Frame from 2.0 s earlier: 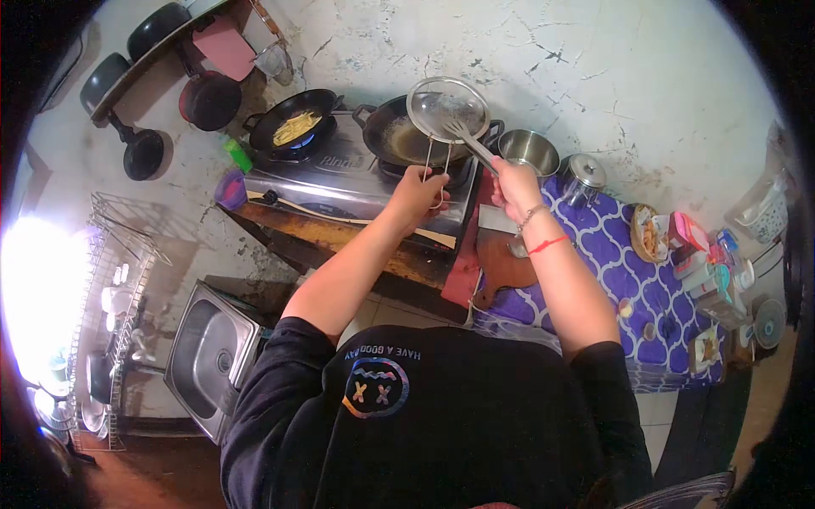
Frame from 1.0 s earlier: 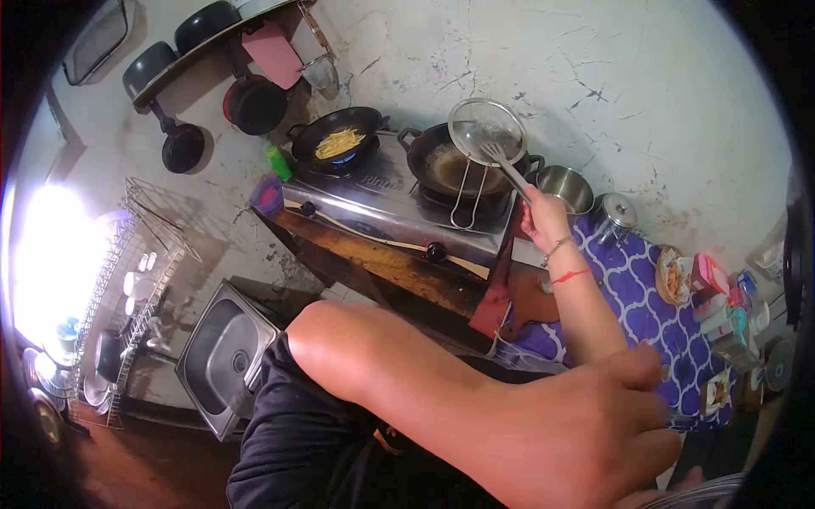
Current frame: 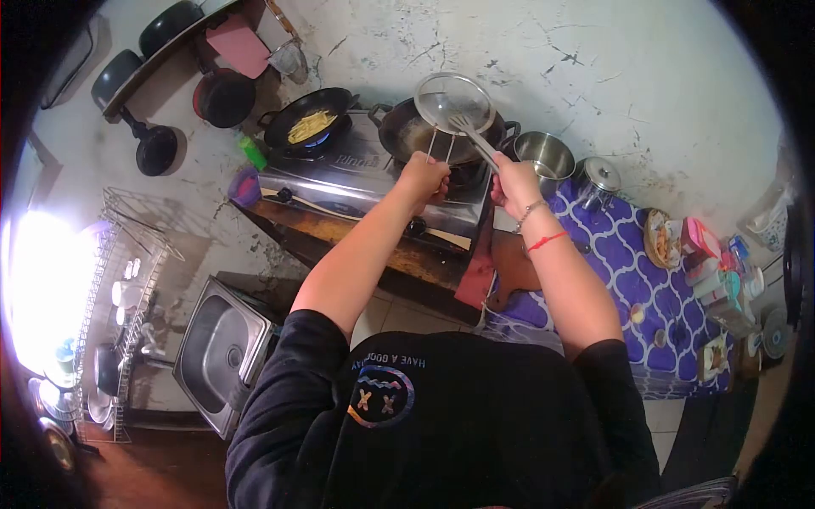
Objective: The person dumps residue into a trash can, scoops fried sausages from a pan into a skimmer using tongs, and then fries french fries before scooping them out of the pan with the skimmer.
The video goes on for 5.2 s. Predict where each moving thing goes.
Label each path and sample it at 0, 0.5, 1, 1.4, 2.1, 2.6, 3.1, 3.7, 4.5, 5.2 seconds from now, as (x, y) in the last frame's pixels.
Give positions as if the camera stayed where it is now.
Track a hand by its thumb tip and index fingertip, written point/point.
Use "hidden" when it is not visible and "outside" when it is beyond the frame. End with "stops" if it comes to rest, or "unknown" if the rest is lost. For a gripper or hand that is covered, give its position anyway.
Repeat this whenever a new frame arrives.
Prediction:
wire mesh skimmer: (455, 106) (424, 100) (428, 109) (443, 101) (560, 126) (565, 150) (552, 153) (553, 155) (554, 147) (466, 77)
metal slotted tongs: (478, 140) (498, 137) (503, 128) (534, 129) (622, 166) (614, 157) (594, 155) (586, 153) (588, 144) (539, 80)
left hand: (447, 168)/(439, 166) (411, 160)/(400, 153) (420, 169)/(412, 163) (440, 150)/(437, 151) (546, 172)/(536, 164) (538, 182)/(527, 177) (526, 193)/(520, 188) (526, 192)/(520, 189) (530, 187)/(522, 187) (469, 134)/(462, 134)
right hand: (501, 153)/(496, 173) (523, 158)/(520, 181) (524, 146)/(523, 170) (559, 142)/(552, 164) (632, 194)/(622, 213) (621, 186)/(618, 199) (599, 178)/(603, 193) (593, 175)/(600, 187) (596, 167)/(602, 182) (572, 112)/(569, 139)

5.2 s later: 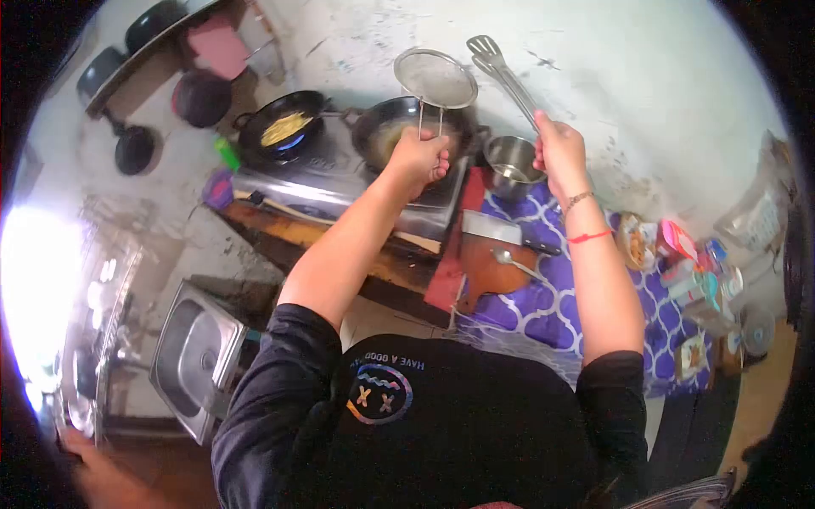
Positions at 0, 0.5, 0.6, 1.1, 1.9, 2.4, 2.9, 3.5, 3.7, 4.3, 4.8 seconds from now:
wire mesh skimmer: (436, 80) (234, 107) (227, 111) (233, 123) (235, 110) (215, 115) (220, 113) (239, 105) (237, 112) stops
metal slotted tongs: (508, 83) (353, 86) (327, 91) (241, 116) (228, 109) (211, 113) (216, 112) (237, 108) (235, 113) (238, 108) (234, 113)
black stove knob: (256, 199) (256, 199) (256, 199) (256, 199) (256, 199) (256, 199) (256, 199) (256, 199) (256, 199) (261, 197) (240, 189)
left hand: (436, 137)/(430, 137) (223, 160)/(217, 144) (209, 153)/(206, 135) (231, 159)/(229, 154) (135, 144)/(153, 124) (93, 213)/(112, 188) (93, 197)/(113, 182) (215, 292)/(228, 295) (206, 278)/(210, 288) (260, 205)/(257, 216) (245, 184)/(250, 194)
right hand: (541, 114)/(537, 142) (381, 106)/(392, 127) (348, 108)/(366, 122) (244, 139)/(246, 151) (238, 131)/(239, 140) (222, 130)/(222, 139) (227, 128)/(227, 136) (246, 122)/(245, 130) (244, 127)/(244, 136) (247, 122)/(246, 134) (243, 129)/(240, 139)

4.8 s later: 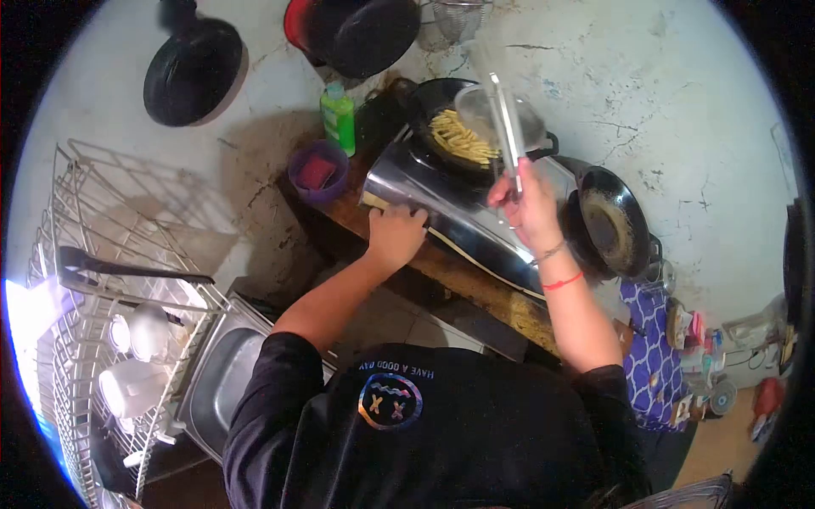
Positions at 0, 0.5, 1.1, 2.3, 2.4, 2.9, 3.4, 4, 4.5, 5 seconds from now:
wire mesh skimmer: (497, 118) (474, 127) (466, 101) (478, 120) (483, 126) (470, 126) (475, 108) (468, 95) (483, 71) (485, 72)
metal slotted tongs: (503, 117) (472, 118) (555, 136) (519, 148) (515, 144) (558, 120) (557, 124) (519, 150) (491, 130) (496, 146)
french fries: (461, 137) (461, 137) (461, 137) (471, 138) (471, 135) (476, 134) (461, 103) (449, 90) (458, 66) (461, 68)
left hand: (435, 214)/(431, 228) (466, 186)/(480, 193) (417, 145)/(419, 116) (442, 133)/(432, 130) (445, 138)/(433, 132) (424, 150)/(411, 144) (412, 155)/(408, 140) (410, 142)/(404, 129) (424, 113)/(417, 97) (422, 112)/(418, 97)
right hand: (521, 162)/(507, 172) (491, 175)/(477, 188) (563, 181)/(562, 195) (536, 159)/(533, 167) (535, 158)/(533, 165) (582, 143)/(587, 155) (581, 149)/(587, 166) (550, 157)/(556, 170) (507, 148)/(511, 156) (505, 166)/(513, 172)

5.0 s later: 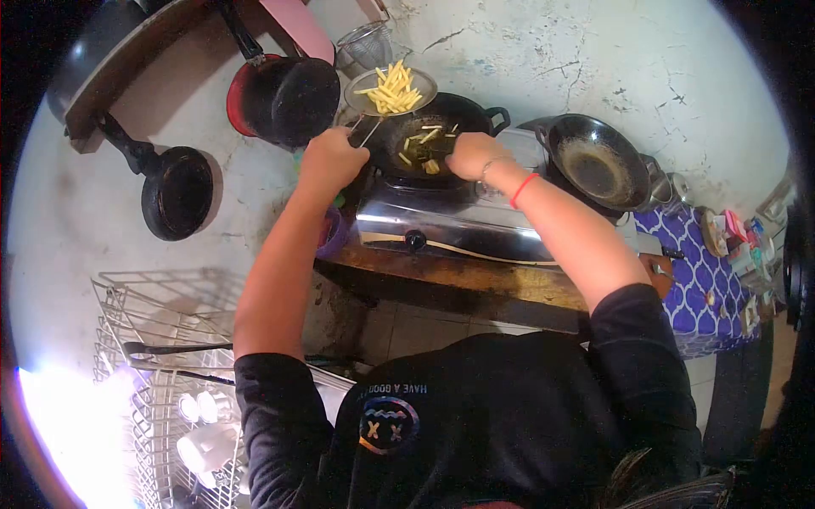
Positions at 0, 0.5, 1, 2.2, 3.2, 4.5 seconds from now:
wire mesh skimmer: (391, 93) (387, 119) (413, 120) (382, 102) (409, 127) (379, 112)
metal slotted tongs: (441, 148) (479, 112) (434, 98) (444, 116) (432, 110) (449, 114)
french fries: (393, 90) (387, 115) (417, 121) (386, 97) (412, 134) (382, 109)
left hand: (356, 154)/(351, 141) (356, 178)/(351, 172) (382, 183)/(376, 175) (349, 175)/(343, 161) (380, 190)/(374, 178) (351, 180)/(345, 166)
right hand: (455, 161)/(468, 162) (501, 119)/(514, 139) (463, 109)/(489, 119) (476, 121)/(490, 116) (467, 109)/(492, 111) (472, 116)/(487, 115)

